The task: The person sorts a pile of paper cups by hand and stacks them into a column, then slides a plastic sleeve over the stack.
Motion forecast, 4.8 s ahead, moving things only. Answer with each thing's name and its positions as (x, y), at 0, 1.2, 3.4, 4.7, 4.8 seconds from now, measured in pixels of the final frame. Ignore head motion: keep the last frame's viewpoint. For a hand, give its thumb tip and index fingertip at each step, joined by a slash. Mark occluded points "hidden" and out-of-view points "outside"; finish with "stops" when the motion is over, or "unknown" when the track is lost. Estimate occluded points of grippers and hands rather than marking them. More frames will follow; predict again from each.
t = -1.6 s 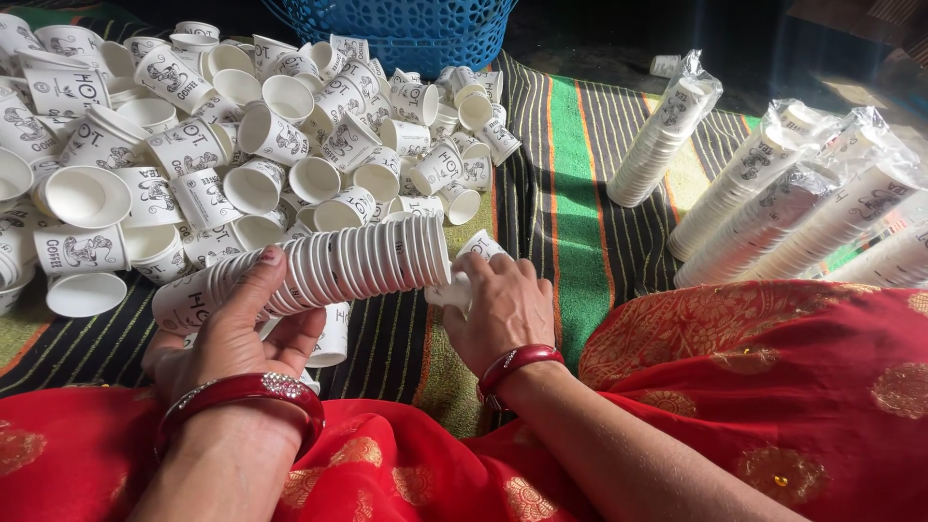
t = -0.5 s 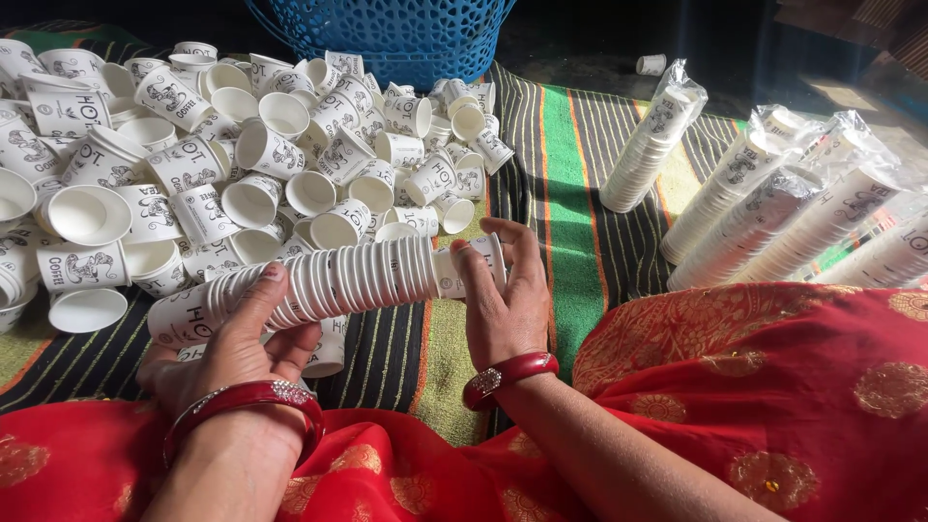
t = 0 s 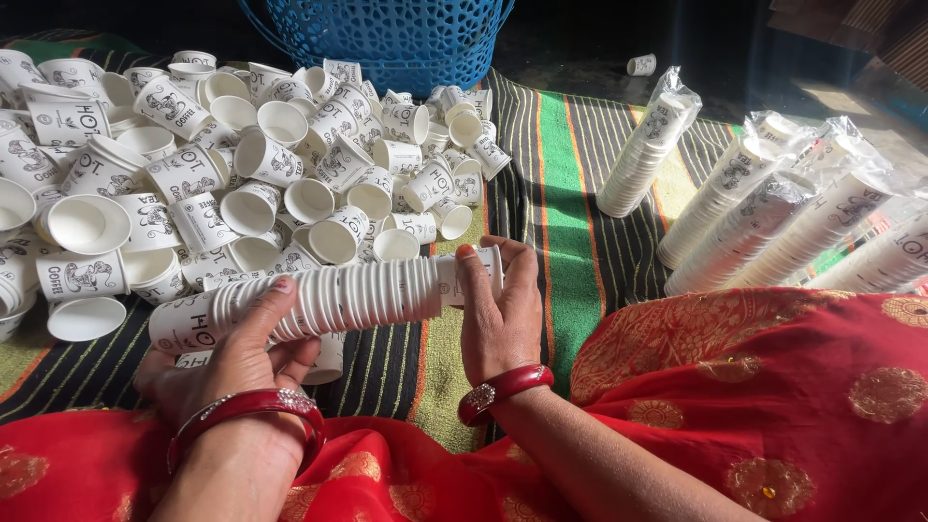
stack of nested paper cups: (312, 300) (395, 301) (400, 295) stops
left hand: (292, 289)/(180, 320) (401, 319)/(366, 214) unknown
right hand: (468, 254)/(487, 244) (478, 247)/(450, 230) (341, 306)/(393, 191) (503, 79)/(482, 46) (504, 76)/(483, 43)

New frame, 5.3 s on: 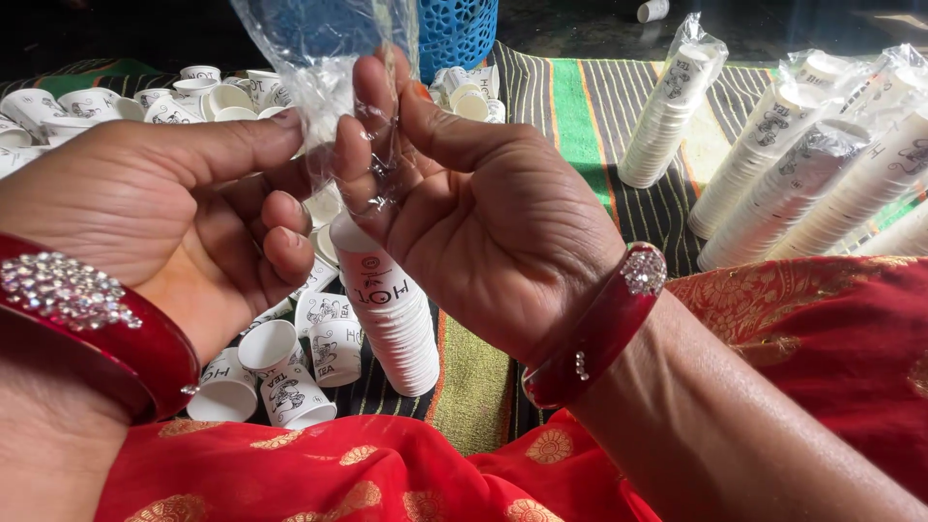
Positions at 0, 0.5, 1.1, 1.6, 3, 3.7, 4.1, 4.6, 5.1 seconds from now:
stack of nested paper cups: (390, 307) (390, 307) (390, 307) (390, 307) (390, 307) (390, 307) (377, 309) (375, 312) (362, 306)
clear plastic sleeve: (331, 73) (305, 76) (300, 109) (262, 156) (353, 215) (353, 240) (361, 260) (370, 276) (364, 286)
left hand: (280, 125)/(296, 145) (265, 139)/(263, 135) (294, 215)/(286, 204) (320, 283)/(311, 252) (371, 357)/(361, 349) (258, 310)/(290, 264) (323, 310)/(431, 296) (281, 321)/(330, 284) (326, 327)/(357, 261)
right hand: (416, 88)/(384, 65) (413, 116)/(390, 121) (428, 176)/(421, 191) (423, 238)/(413, 239) (443, 335)/(450, 332) (500, 252)/(465, 224) (441, 297)/(375, 258) (470, 294)/(433, 234) (458, 504)/(393, 414)

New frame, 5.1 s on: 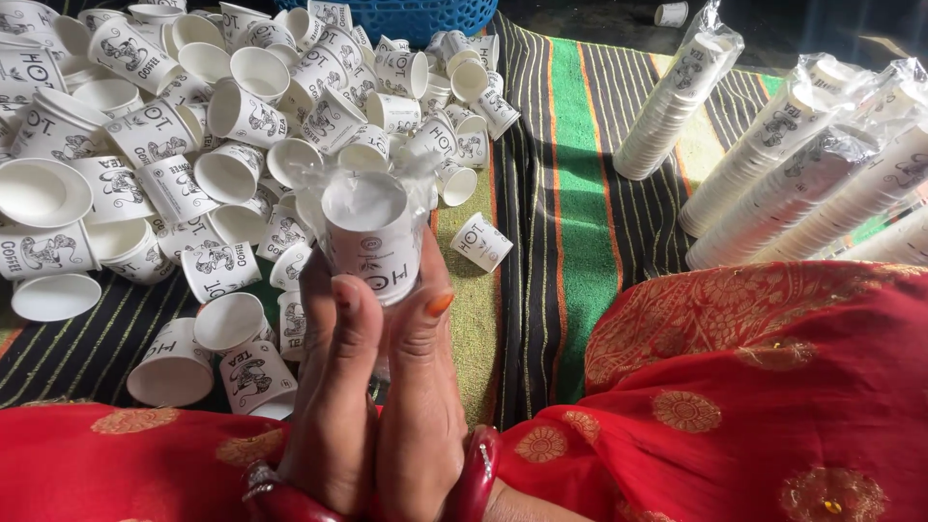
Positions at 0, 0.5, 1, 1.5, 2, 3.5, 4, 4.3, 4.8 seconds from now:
stack of nested paper cups: (374, 273) (376, 270) (262, 251) (336, 198) (234, 162) (438, 218) (371, 180) (218, 272) (224, 279)
clear plastic sleeve: (371, 254) (376, 258) (259, 247) (333, 191) (234, 159) (439, 213) (369, 174) (212, 270) (215, 277)
left hand: (348, 288)/(368, 225) (429, 319)/(371, 315) (388, 288)/(360, 280) (454, 344)/(365, 279) (370, 320)/(292, 263) (450, 407)/(419, 293) (326, 269)/(236, 239) (298, 267)/(232, 246) (296, 274)/(266, 268)
right hand: (471, 484)/(390, 391) (472, 281)/(365, 305) (479, 296)/(398, 317) (455, 267)/(355, 306) (406, 250)/(393, 281) (406, 224)/(378, 257) (367, 327)/(381, 267) (362, 368)/(386, 259) (394, 274)/(370, 276)

